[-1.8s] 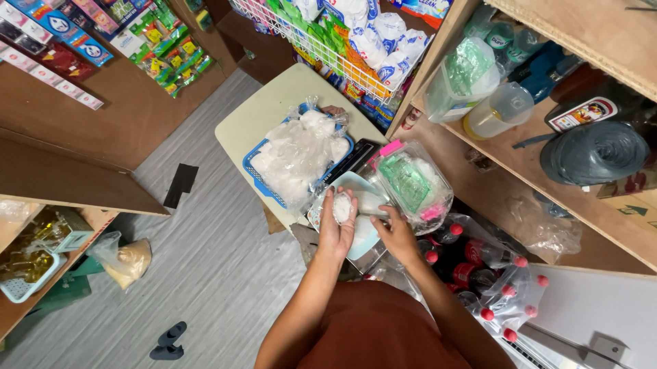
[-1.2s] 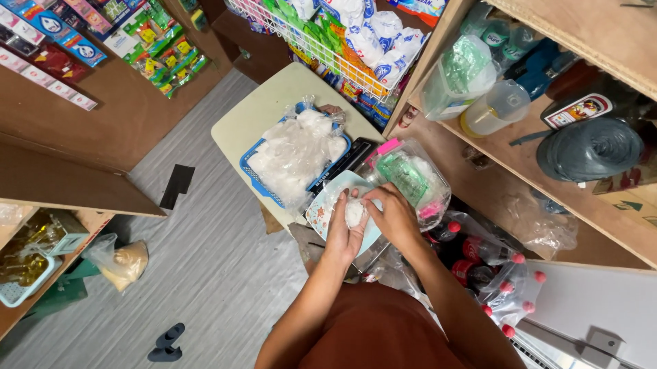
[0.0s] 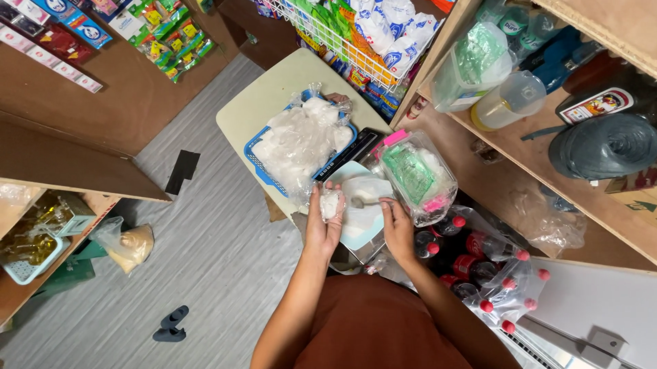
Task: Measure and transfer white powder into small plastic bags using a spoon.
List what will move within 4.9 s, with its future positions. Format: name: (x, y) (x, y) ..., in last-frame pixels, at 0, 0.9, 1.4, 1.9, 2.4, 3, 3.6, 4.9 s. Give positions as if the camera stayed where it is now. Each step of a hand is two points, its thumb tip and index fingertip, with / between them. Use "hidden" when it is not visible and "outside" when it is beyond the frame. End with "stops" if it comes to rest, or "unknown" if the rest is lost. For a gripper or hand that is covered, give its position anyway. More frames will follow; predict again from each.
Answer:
metal spoon: (370, 203) (385, 200) (408, 201) (372, 209) (394, 199) (379, 196) (379, 196) hidden
small clear plastic bag: (328, 204) (326, 206) (343, 199) (351, 202) (343, 197) (349, 198) (345, 203) (349, 197)
left hand: (315, 189)/(322, 184) (311, 191)/(319, 186) (329, 184)/(334, 180) (336, 184)/(343, 180) (330, 185)/(332, 179) (328, 184)/(341, 178) (323, 182)/(338, 179) (323, 173)/(358, 177)
right hand: (384, 204)/(383, 200) (406, 200)/(401, 198) (441, 202)/(434, 200) (382, 215)/(380, 207) (412, 201)/(408, 197) (350, 225)/(358, 206) (357, 229)/(356, 221) (351, 189)/(350, 184)

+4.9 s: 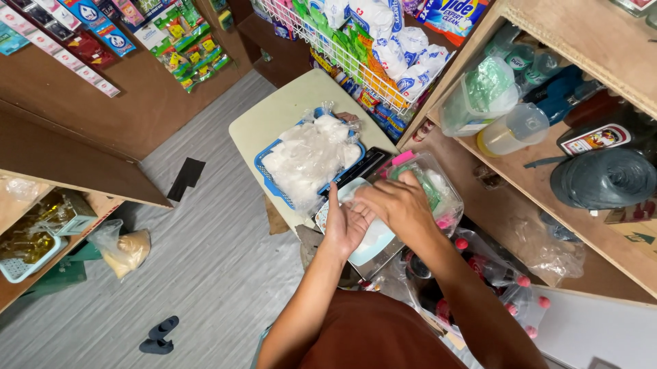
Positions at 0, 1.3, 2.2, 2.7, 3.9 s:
metal spoon: hidden hidden (380, 208) (385, 208) (414, 214)
small clear plastic bag: (357, 208) (332, 194) (319, 193) (317, 196) (331, 193)
left hand: (333, 184)/(366, 190) (307, 185)/(324, 175) (293, 185)/(312, 173) (291, 189)/(310, 177) (304, 185)/(322, 176)
right hand: (362, 199)/(361, 194) (367, 213)/(369, 203) (395, 207)/(392, 209) (395, 209)/(393, 202) (453, 214)/(441, 216)

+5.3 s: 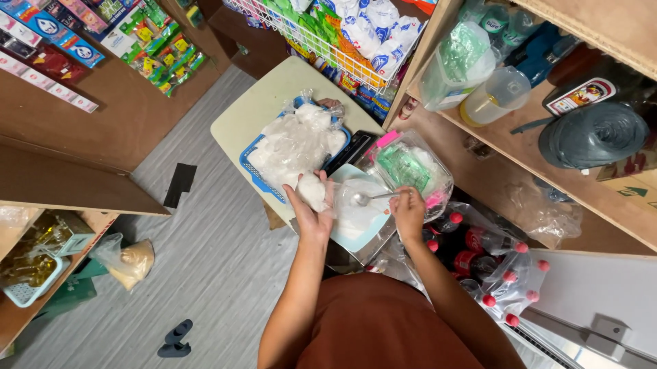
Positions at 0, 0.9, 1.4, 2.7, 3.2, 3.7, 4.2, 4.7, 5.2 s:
metal spoon: (378, 197) (368, 204) (361, 207) hidden hidden (379, 199) stops
small clear plastic bag: (312, 192) (325, 191) (330, 192) (348, 190) (343, 199) (292, 181) hidden hidden hidden
green plastic bag packet: (403, 169) (403, 169) (403, 169) (403, 169) (403, 169) (403, 169) (403, 169) (409, 178) (435, 161)
left hand: (283, 185)/(302, 173) (294, 185)/(312, 169) (298, 186)/(317, 171) (320, 185)/(351, 180) (351, 197)/(348, 180) (289, 176)/(294, 173) (345, 185)/(343, 181) (395, 173)/(386, 163) (436, 167)/(434, 151)
right hand: (403, 189)/(397, 191) (389, 204)/(383, 202) (378, 211)/(374, 209) (365, 187)/(363, 181) (357, 188)/(354, 185) (364, 187)/(363, 177) (411, 207)/(411, 201) (425, 211)/(425, 205) (437, 180)/(435, 170)

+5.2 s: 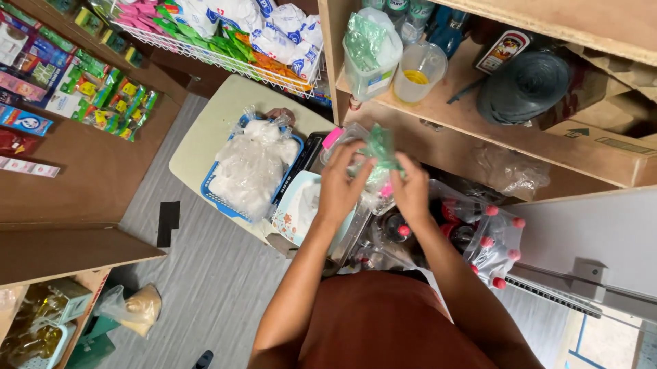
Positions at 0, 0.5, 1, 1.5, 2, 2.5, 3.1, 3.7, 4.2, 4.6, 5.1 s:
small clear plastic bag: hidden hidden hidden (325, 157) (287, 186) (361, 221) (398, 228) (410, 217) (403, 213) (404, 207) (399, 206)
green plastic bag packet: (379, 152) (427, 156) (422, 159) (406, 136) (366, 155) (372, 158) stops
left hand: (373, 160)/(367, 145) (353, 149)/(352, 130) (347, 142)/(347, 136) (319, 157)/(313, 155) (291, 189)/(287, 194) (358, 224)/(352, 222) (402, 234)/(393, 230) (414, 229)/(403, 212) (397, 217)/(390, 209) stops
right hand: (391, 167)/(388, 158) (426, 164)/(421, 164) (422, 167)/(416, 165) (408, 147)/(406, 141) (358, 181)/(366, 156) (370, 214)/(364, 208) (408, 220)/(406, 218) (415, 226)/(414, 211) (412, 220)/(414, 206) (418, 203)/(417, 198) (415, 200)/(413, 193)

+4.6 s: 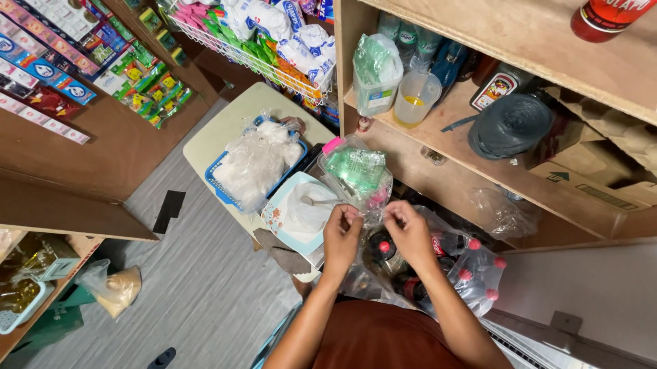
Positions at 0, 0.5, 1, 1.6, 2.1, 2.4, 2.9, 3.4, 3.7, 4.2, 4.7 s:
metal spoon: (320, 201) (320, 201) (320, 201) (320, 201) (320, 201) (320, 201) (329, 207) (316, 204) (310, 211) (312, 208) (327, 206)
small clear plastic bag: (372, 216) (366, 213) (354, 208) (321, 197) (308, 188) (290, 193) (296, 213) (293, 220) (284, 232) (284, 222) (280, 221)
left hand: (361, 218)/(357, 213) (364, 220)/(355, 212) (351, 222)/(346, 214) (290, 191)/(305, 196) (284, 177)/(315, 171) (277, 180)/(281, 177) (301, 197)/(304, 200) (297, 208)/(300, 205) (288, 217)/(291, 216) (288, 207)/(289, 204) (282, 205)/(285, 204)
right hand: (386, 216)/(386, 211) (382, 210)/(381, 204) (368, 208)/(367, 198) (339, 191)/(336, 180) (325, 192)/(322, 182) (340, 202)/(351, 192) (342, 210)/(347, 198) (324, 204)/(328, 202) (324, 210)/(322, 206) (334, 209)/(332, 205) (344, 205)/(340, 204)

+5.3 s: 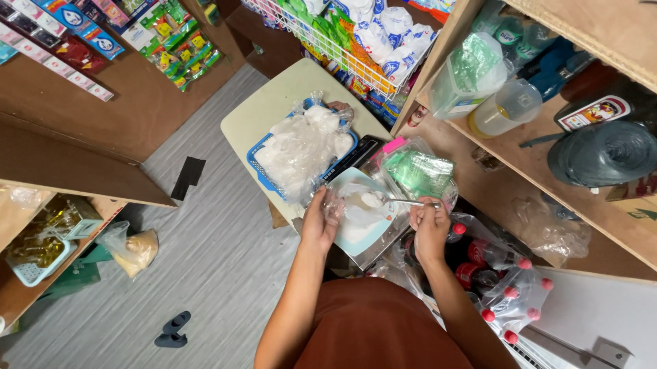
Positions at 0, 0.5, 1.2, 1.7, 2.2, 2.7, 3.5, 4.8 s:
metal spoon: (398, 201) (386, 204) (391, 196) (370, 196) (369, 207) (369, 210) (405, 203) (402, 194)
small clear plastic bag: (330, 206) (333, 196) (333, 196) (322, 196) (319, 199) (318, 200) (331, 197) (335, 191)
left hand: (322, 190)/(326, 189) (326, 183)/(325, 181) (324, 185)/(317, 178) (312, 187)/(306, 179) (309, 188)/(306, 180) (309, 190)/(305, 183) (321, 186)/(322, 181) (330, 182)/(325, 173)
right hand: (427, 201)/(421, 200) (417, 201)/(409, 201) (421, 207)/(415, 203) (386, 199)/(383, 195) (387, 205)/(382, 204) (384, 207)/(378, 206) (429, 204)/(424, 203) (429, 197)/(422, 195)

